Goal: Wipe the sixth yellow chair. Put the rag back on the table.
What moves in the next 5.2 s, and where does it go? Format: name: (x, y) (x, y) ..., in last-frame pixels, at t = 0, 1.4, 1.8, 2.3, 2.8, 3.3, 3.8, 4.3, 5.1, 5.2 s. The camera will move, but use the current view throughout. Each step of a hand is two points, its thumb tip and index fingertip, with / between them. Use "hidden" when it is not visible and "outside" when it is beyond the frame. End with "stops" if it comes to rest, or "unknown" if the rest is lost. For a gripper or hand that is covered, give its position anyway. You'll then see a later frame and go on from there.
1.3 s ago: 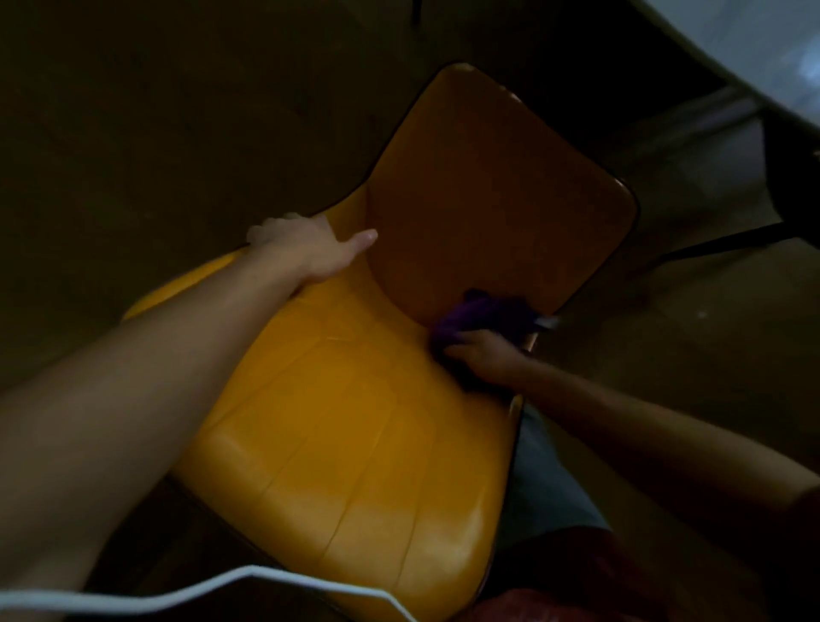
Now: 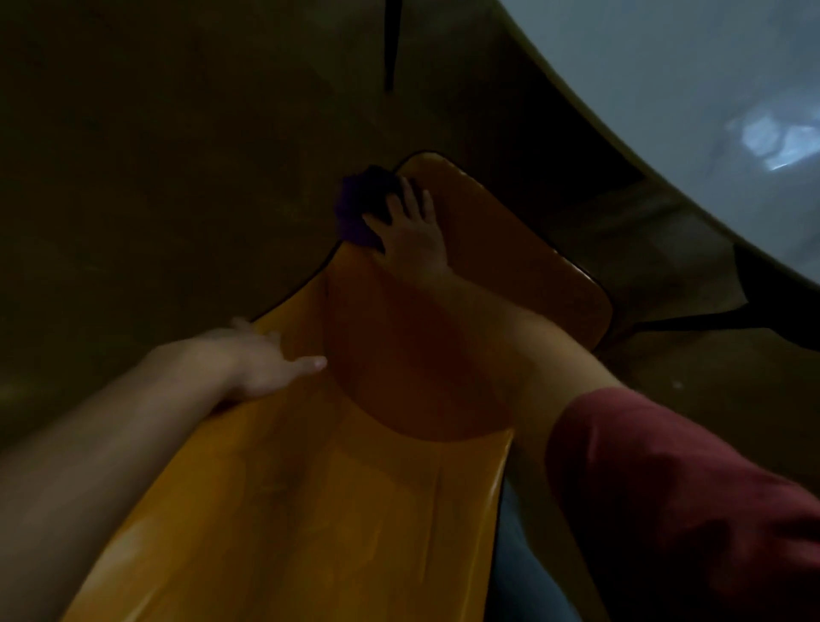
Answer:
purple rag: (375, 205) (447, 268) (312, 606) outside outside outside (768, 323) (806, 313) hidden hidden
yellow chair: (391, 404) (391, 404) (391, 404) (391, 404) (391, 404) (390, 384) (512, 209) (526, 212) (528, 183) (528, 183)
left hand: (321, 355)/(273, 330) (450, 190)/(451, 200) (292, 531)/(386, 368) unknown
right hand: (374, 251)/(374, 222) (432, 445)/(426, 233) outside/(559, 520) unknown

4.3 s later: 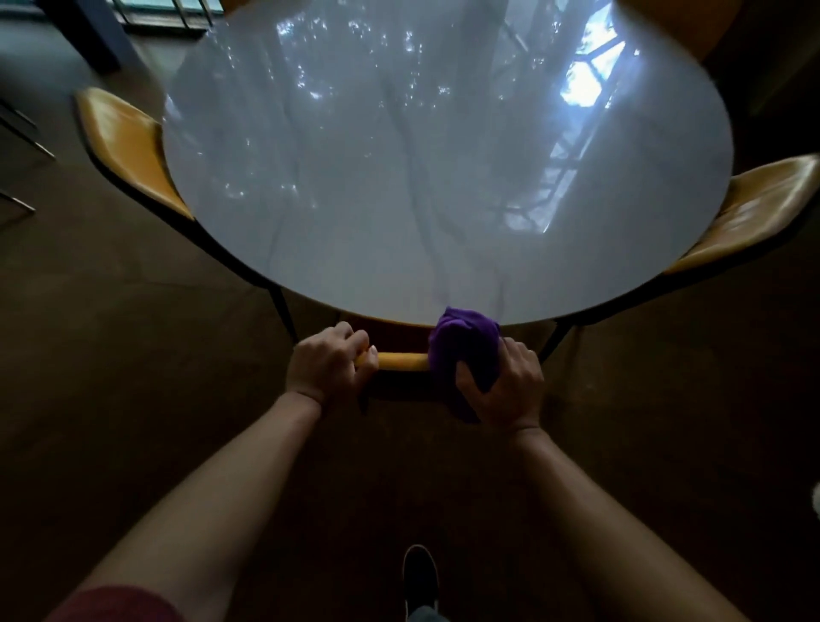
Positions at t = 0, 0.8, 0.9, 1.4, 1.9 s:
purple rag: (464, 353) (390, 247) (363, 228) (337, 213) (345, 224)
left hand: (373, 347)/(359, 352) (365, 222)/(371, 211) (345, 203)/(346, 194) (308, 179)/(302, 192) (340, 232)/(340, 214)
right hand: (464, 352)/(482, 340) (376, 262)/(391, 183) (359, 239)/(384, 173) (360, 206)/(370, 207) (351, 229)/(359, 211)

